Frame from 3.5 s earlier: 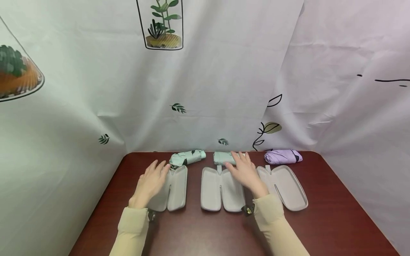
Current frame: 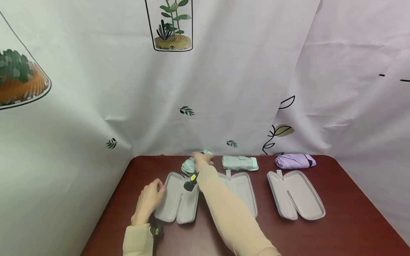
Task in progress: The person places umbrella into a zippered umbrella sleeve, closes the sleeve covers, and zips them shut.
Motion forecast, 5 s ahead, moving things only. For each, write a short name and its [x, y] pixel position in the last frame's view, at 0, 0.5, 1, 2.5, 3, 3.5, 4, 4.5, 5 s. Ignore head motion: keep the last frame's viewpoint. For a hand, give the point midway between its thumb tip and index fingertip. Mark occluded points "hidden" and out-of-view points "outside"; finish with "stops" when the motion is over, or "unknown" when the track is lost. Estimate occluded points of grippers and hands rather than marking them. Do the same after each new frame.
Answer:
mint green folded umbrella with dark patches: [195, 163] [195, 161] [197, 169] [189, 194] [191, 195] [192, 195] [191, 193] stops
right hand: [201, 156] [197, 155] [197, 160] [184, 185] stops

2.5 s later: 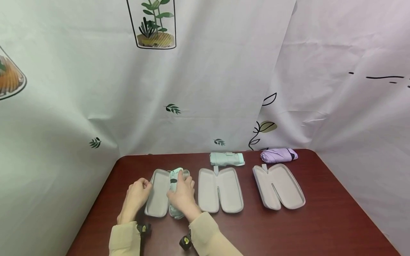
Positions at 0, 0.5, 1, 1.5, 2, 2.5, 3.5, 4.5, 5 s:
left hand: [143, 188] [143, 188] [143, 188] [142, 188] [141, 187] [141, 187] [141, 186] [147, 182] [150, 180]
right hand: [172, 183] [171, 184] [173, 183] [172, 182] [172, 182] [173, 184] [187, 178] [185, 184] [185, 184]

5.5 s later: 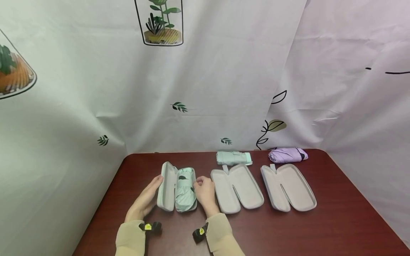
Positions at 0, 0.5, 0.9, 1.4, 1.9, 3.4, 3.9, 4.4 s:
mint green zippered umbrella case: [176, 188] [178, 188] [181, 187] [185, 188] stops
left hand: [158, 178] [166, 176] [171, 177] [181, 182] [182, 183] [182, 190] [181, 198] [179, 198]

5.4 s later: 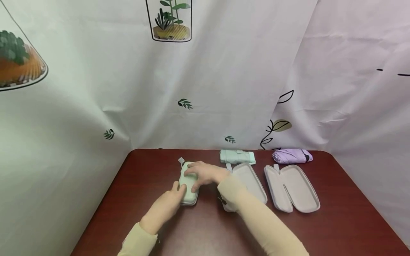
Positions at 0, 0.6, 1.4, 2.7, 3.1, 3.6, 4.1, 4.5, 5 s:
left hand: [175, 195] [172, 187] [175, 182] [165, 196] [162, 197] [159, 199] [161, 205] [161, 206] [157, 197]
right hand: [185, 185] [183, 187] [184, 187] [182, 186] [180, 186] [178, 187] stops

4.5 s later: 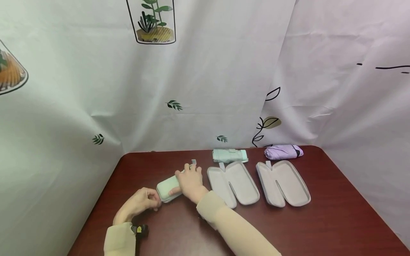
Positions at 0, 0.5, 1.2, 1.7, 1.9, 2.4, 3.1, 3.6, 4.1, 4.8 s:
left hand: [154, 208] [149, 199] [159, 200] [161, 199] [160, 196] [160, 195] [165, 201] [164, 207] [163, 205] [159, 201]

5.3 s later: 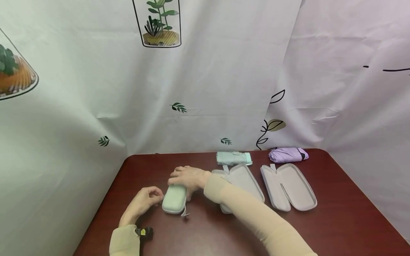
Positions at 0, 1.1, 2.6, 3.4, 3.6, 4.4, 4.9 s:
left hand: [158, 200] [147, 202] [152, 199] [152, 199] [151, 198] [153, 189] [160, 182]

